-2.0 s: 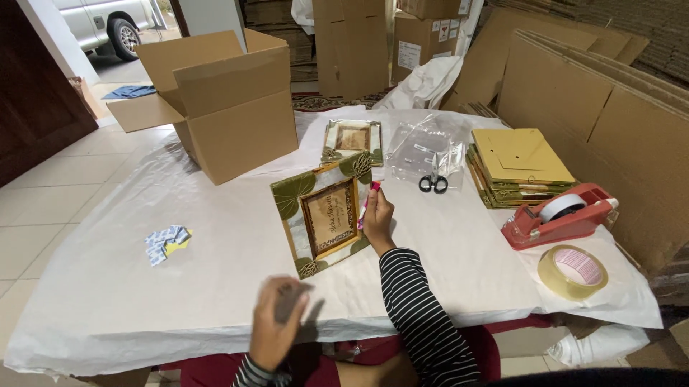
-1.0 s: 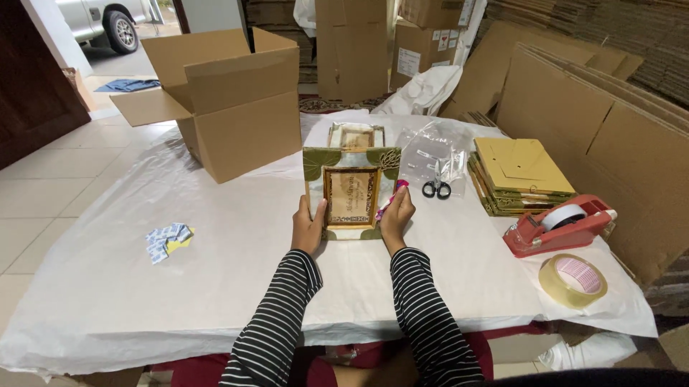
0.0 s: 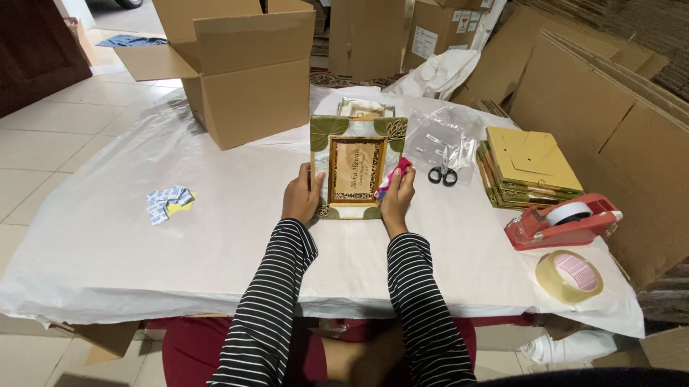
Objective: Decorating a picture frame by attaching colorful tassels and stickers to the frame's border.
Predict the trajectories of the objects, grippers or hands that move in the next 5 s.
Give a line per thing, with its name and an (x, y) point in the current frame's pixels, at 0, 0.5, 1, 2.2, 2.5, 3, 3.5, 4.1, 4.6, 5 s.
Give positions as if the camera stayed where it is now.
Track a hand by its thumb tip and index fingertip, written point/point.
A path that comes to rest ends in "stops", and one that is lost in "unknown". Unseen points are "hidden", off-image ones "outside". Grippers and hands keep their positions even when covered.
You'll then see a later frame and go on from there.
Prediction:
green and white picture frame with gold trim: (356, 170) (354, 168) (348, 170) (343, 168) (345, 168) (346, 168) (342, 169) (343, 169) stops
pink, orange and blue cloth: (395, 176) (391, 176) (387, 175) (375, 175) (377, 175) (380, 176) (378, 175) (383, 172) (407, 172) (388, 162)
left hand: (321, 174)/(315, 170) (318, 175)/(312, 170) (311, 176)/(306, 171) (305, 171)/(300, 166) (308, 171)/(303, 164) (308, 171)/(303, 165) (307, 173)/(300, 166) (307, 174)/(301, 168) stops
right hand: (401, 169)/(397, 170) (391, 166)/(388, 171) (385, 162)/(381, 176) (367, 169)/(375, 167) (367, 170)/(376, 171) (374, 168)/(378, 175) (368, 169)/(375, 176) (381, 161)/(379, 179) (420, 164)/(405, 176) (385, 172)/(377, 171)

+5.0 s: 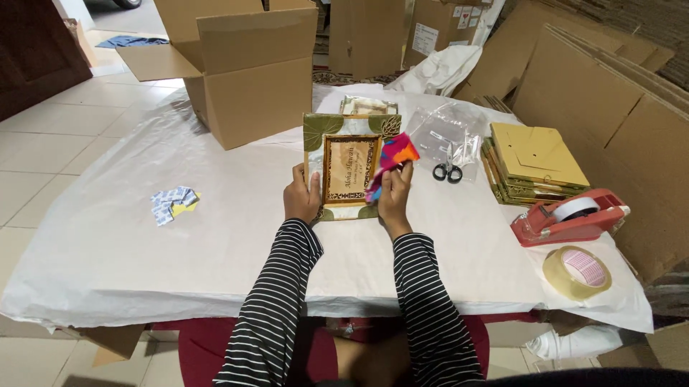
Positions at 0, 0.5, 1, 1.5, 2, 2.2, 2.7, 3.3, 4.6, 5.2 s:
pink, orange and blue cloth: (392, 161) (377, 170) (373, 171) (378, 172) (382, 173) (386, 175) (393, 182) (393, 183) stops
right hand: (389, 171)/(380, 171) (377, 168)/(389, 152) (382, 168)/(380, 156) (376, 168)/(398, 150) (382, 167)/(383, 161) (388, 173)/(394, 161) (384, 176)/(402, 168) (387, 181)/(399, 173) (412, 185)/(402, 180) (383, 186)/(394, 185)

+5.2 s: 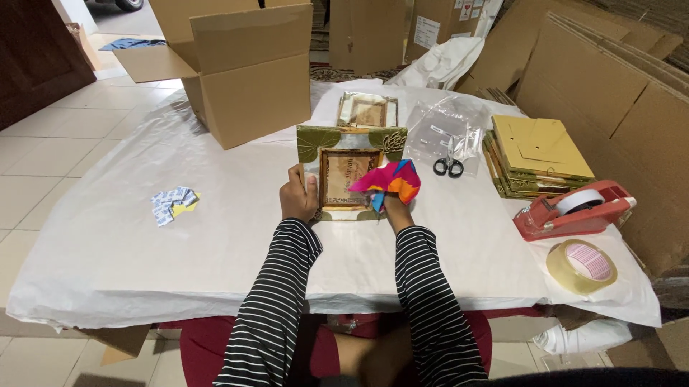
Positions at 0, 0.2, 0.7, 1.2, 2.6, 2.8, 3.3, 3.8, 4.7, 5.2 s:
right hand: (381, 183)/(392, 182) (384, 185)/(392, 187) (384, 184)/(395, 182) (407, 161)/(401, 175) (378, 176)/(387, 179) (381, 176)/(389, 184) (385, 188)/(387, 190) (386, 178)/(388, 185) (383, 183)/(388, 185) (381, 187)/(391, 182)

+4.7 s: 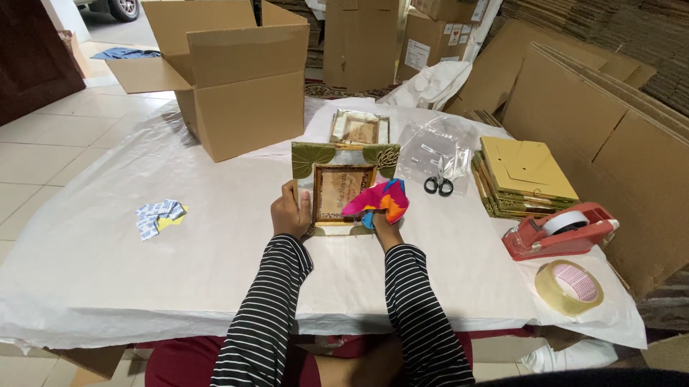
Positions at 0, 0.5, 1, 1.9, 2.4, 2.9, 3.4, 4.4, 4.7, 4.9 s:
left hand: (305, 192)/(297, 183) (305, 193)/(297, 184) (307, 191)/(298, 182) (300, 184)/(295, 178) (301, 185)/(294, 178) (303, 191)/(296, 182) (310, 195)/(302, 185) (317, 201)/(307, 189) (313, 195)/(304, 185) (313, 195)/(303, 185)
right hand: (375, 200)/(380, 201) (373, 203)/(383, 198) (372, 201)/(378, 195) (366, 193)/(370, 195) (365, 191)/(369, 191) (373, 192)/(378, 198) (384, 191)/(386, 196) (396, 179)/(390, 191) (388, 187)/(387, 199) (387, 192)/(384, 194)

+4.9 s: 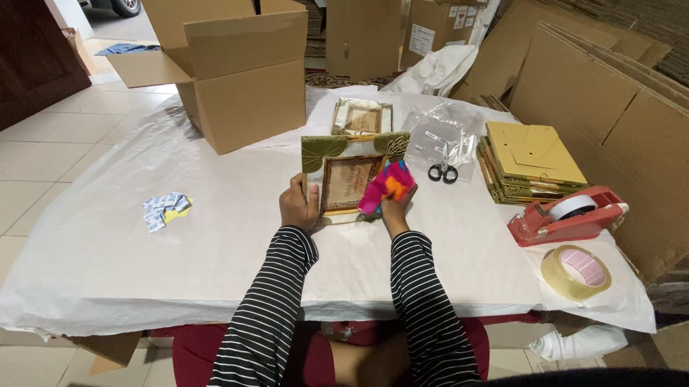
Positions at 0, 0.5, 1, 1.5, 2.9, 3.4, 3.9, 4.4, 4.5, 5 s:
pink, orange and blue cloth: (386, 186) (386, 186) (381, 183) (377, 186) (378, 186) (380, 185) (374, 187) (386, 184) (385, 185) (371, 186)
right hand: (390, 182)/(387, 184) (384, 176)/(386, 188) (387, 173)/(383, 179) (380, 173)/(377, 178) (385, 175)/(382, 182) (386, 175)/(382, 189) (385, 173)/(383, 181) (384, 177)/(381, 180) (377, 176)/(376, 177) (372, 176)/(371, 182)

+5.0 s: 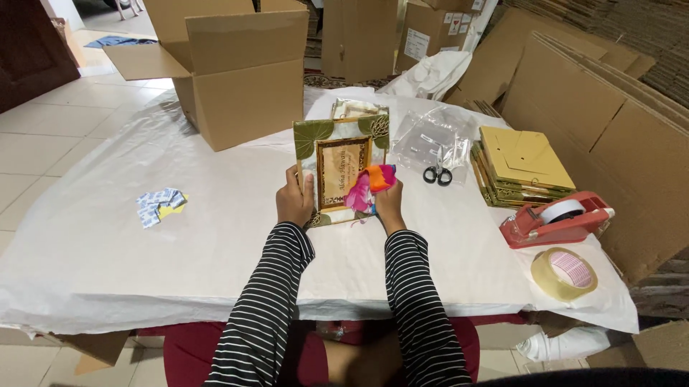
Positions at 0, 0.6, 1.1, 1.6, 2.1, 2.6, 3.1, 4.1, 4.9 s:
green and white picture frame with gold trim: (343, 172) (338, 169) (334, 168) (330, 166) (322, 163) (317, 161) (321, 161) (317, 161) (314, 166)
pink, orange and blue cloth: (369, 186) (364, 189) (364, 190) (362, 193) (361, 191) (357, 193) (358, 193) (363, 190) (354, 193)
left hand: (308, 177)/(301, 169) (304, 174)/(299, 168) (300, 172)/(296, 168) (294, 170)/(292, 167) (285, 169)/(286, 168) (282, 167)/(284, 167) (283, 167)/(286, 168) (281, 167)/(282, 168) (278, 170)/(280, 174)
right hand: (371, 176)/(370, 182) (369, 176)/(367, 181) (367, 179)/(365, 178) (363, 181)/(361, 180) (363, 181)/(362, 179) (356, 185)/(359, 175) (361, 180)/(362, 176) (366, 180)/(362, 175) (348, 190)/(352, 175)

